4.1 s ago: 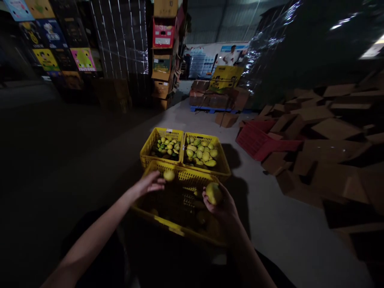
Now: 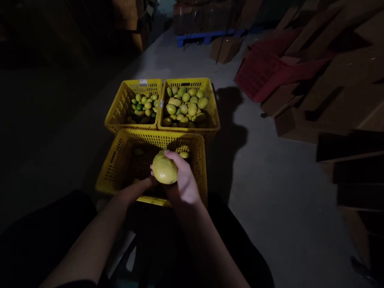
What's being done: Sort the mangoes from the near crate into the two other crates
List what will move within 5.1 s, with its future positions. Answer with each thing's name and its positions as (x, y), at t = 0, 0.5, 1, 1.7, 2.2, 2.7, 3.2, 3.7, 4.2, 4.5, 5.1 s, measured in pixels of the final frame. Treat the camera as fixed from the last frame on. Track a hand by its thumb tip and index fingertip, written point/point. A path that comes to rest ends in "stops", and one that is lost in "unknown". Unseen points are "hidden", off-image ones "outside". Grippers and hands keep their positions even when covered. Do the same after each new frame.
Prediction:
large yellow mango: (164, 168) (163, 168) (141, 174) (141, 169) (141, 171) (135, 169) (146, 166) (147, 165) (152, 165) stops
green mango: hidden (126, 147) (111, 173) (120, 164) (123, 167) (113, 158) stops
right hand: (166, 150)/(168, 152) (166, 152)/(164, 149) (128, 183)/(146, 151) (136, 160)/(141, 153) (143, 156)/(134, 164) (128, 160)/(134, 155) (151, 151)/(143, 155) (150, 152)/(145, 155) (156, 154)/(145, 158) (156, 152)/(145, 157) (156, 150)/(143, 156)

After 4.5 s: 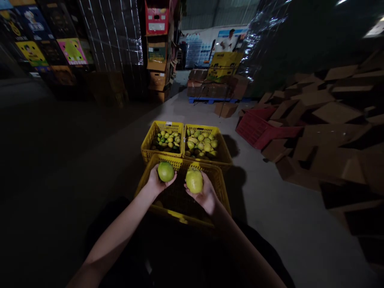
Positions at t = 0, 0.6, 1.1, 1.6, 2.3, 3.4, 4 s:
large yellow mango: (194, 181) (196, 180) (196, 183) (194, 181) (191, 174) (194, 170) (201, 182)
green mango: (166, 172) (168, 171) (168, 178) (167, 175) (169, 169) (176, 167) (180, 171)
left hand: (162, 164)/(169, 164) (164, 165)/(171, 164) (171, 165)/(176, 171) (165, 163)/(172, 166) (164, 163)/(173, 167) (182, 182)/(174, 159) (176, 174)/(177, 164)
right hand: (198, 171)/(191, 173) (199, 170)/(191, 172) (201, 164)/(191, 175) (199, 167)/(189, 171) (195, 168)/(189, 168) (188, 179)/(200, 165) (204, 188)/(205, 177)

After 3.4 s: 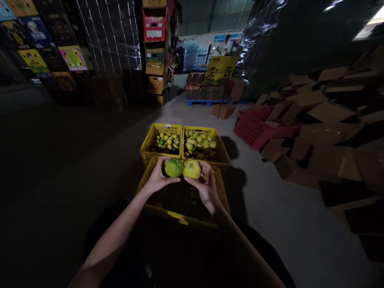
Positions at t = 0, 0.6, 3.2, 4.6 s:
large yellow mango: (191, 170) (198, 181) (192, 166) (197, 166)
green mango: (174, 167) (178, 171) (178, 160) (170, 161)
left hand: (180, 181)/(172, 160) (174, 173)/(175, 164) (173, 153)/(184, 158) (163, 153)/(172, 151)
right hand: (186, 179)/(198, 164) (201, 186)/(202, 176) (198, 159)/(194, 162) (205, 155)/(198, 154)

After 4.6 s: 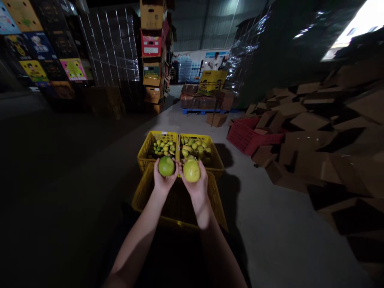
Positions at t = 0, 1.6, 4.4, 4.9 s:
large yellow mango: (191, 170) (223, 177) (207, 183) (210, 178)
green mango: (166, 166) (161, 164) (163, 139) (163, 139)
left hand: (160, 158)/(168, 157) (156, 164)/(161, 167) (178, 218)/(177, 216) unknown
right hand: (198, 160)/(192, 159) (231, 173)/(223, 165) (204, 181)/(203, 178) unknown

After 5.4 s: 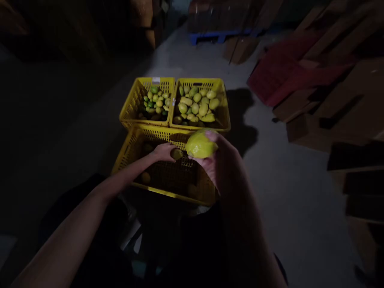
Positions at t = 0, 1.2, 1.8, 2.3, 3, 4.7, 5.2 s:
large yellow mango: (201, 145) hidden (157, 122) (156, 123) (147, 123) (129, 148) (139, 131)
yellow-green mango: hidden (134, 125) (132, 124) (129, 125) (113, 125) hidden (118, 127)

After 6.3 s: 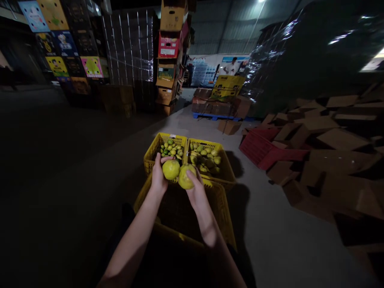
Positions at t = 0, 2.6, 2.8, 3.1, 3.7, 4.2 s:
large yellow mango: (187, 177) (209, 193) (205, 193) (195, 193) (185, 190) (187, 183)
yellow-green mango: (171, 170) outside (147, 201) (167, 184) (165, 183) (165, 180)
left hand: (161, 153)/(171, 158) outside (149, 191)/(157, 194) (164, 176)/(172, 174) (161, 171)/(168, 169) (160, 170)/(166, 170)
right hand: (187, 170)/(188, 166) (211, 185)/(209, 183) unknown

